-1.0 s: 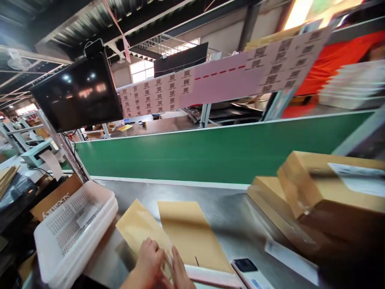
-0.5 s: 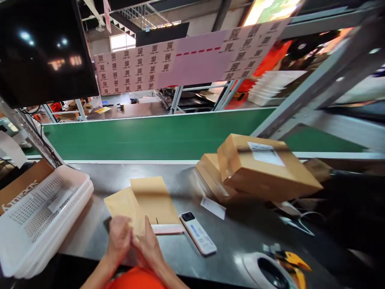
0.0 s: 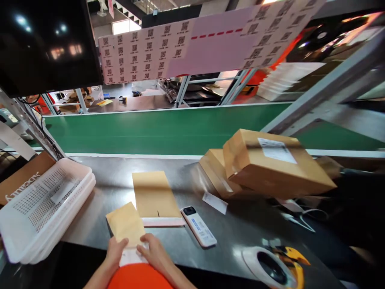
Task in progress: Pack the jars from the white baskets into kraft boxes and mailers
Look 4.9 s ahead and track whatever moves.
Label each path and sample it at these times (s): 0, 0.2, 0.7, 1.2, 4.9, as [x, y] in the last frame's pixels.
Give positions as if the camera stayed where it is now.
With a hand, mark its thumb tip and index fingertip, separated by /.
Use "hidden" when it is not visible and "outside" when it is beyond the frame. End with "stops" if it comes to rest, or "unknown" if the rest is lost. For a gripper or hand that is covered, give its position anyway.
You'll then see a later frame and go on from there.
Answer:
small kraft mailer: [126, 227] [129, 236] [128, 236] [128, 226] hidden
left hand: [130, 237]/[130, 235] [126, 251]/[125, 248] [113, 238]/[116, 234] [108, 223]/[111, 230] unknown
right hand: [141, 248]/[139, 241] [150, 261]/[145, 258] [147, 234]/[147, 239] [151, 210]/[148, 214] unknown

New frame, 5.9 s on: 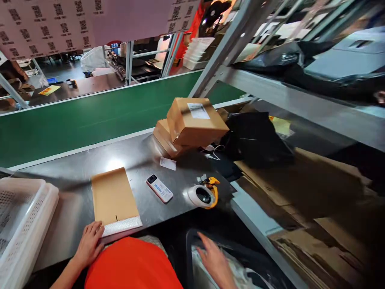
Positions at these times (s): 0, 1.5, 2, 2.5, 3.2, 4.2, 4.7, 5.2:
large kraft bubble mailer: [114, 201] [106, 194] stops
printed shipping label: [14, 223] [14, 223] [30, 213] [49, 211] [106, 225] [116, 231] [118, 216] [120, 205]
left hand: [101, 241]/[105, 229] [76, 242]/[82, 240] [29, 215]/[27, 218] [41, 208]/[48, 203] [94, 204]/[100, 203] [102, 215]/[108, 217] unknown

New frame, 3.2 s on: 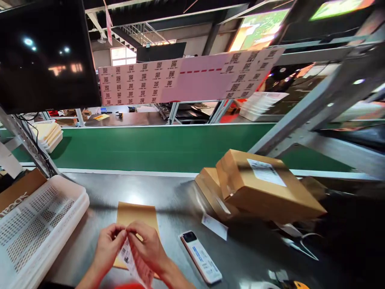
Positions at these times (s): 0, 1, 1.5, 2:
printed shipping label: [135, 262] [141, 279] [143, 261] [145, 248]
left hand: [127, 230]/[129, 233] [130, 248]/[132, 254] unknown
right hand: [128, 233]/[124, 236] [131, 252]/[131, 252] unknown

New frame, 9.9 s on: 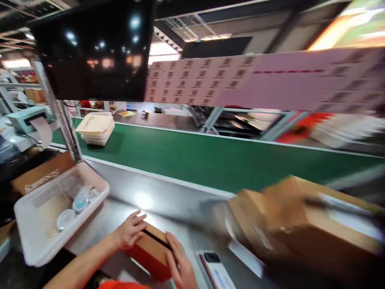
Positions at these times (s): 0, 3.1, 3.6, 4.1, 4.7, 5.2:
yellow tape dispenser: hidden [148, 245] [148, 243] [161, 247] outside [192, 279]
small kraft box: [152, 250] [135, 257] [139, 259] [143, 241] [152, 253] [156, 249]
left hand: [145, 234]/[151, 227] [126, 224]/[126, 235] [131, 222]/[134, 223] [139, 219]/[140, 232] [140, 220]/[136, 234] [146, 220]/[141, 234]
right hand: [170, 251]/[164, 235] [166, 261]/[151, 243] [166, 259]/[149, 242] [181, 271]/[167, 253] outside outside/[190, 276]

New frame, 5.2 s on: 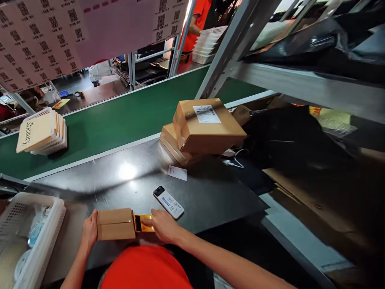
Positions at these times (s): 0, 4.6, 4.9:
white round jar: [23, 265] outside outside
blue-lidded round jar: [35, 233] [39, 258] [33, 272]
left hand: [98, 209]/[102, 222] outside/[42, 278] outside
right hand: [156, 226]/[144, 222] [44, 251]/[45, 249] [36, 268]/[39, 257]

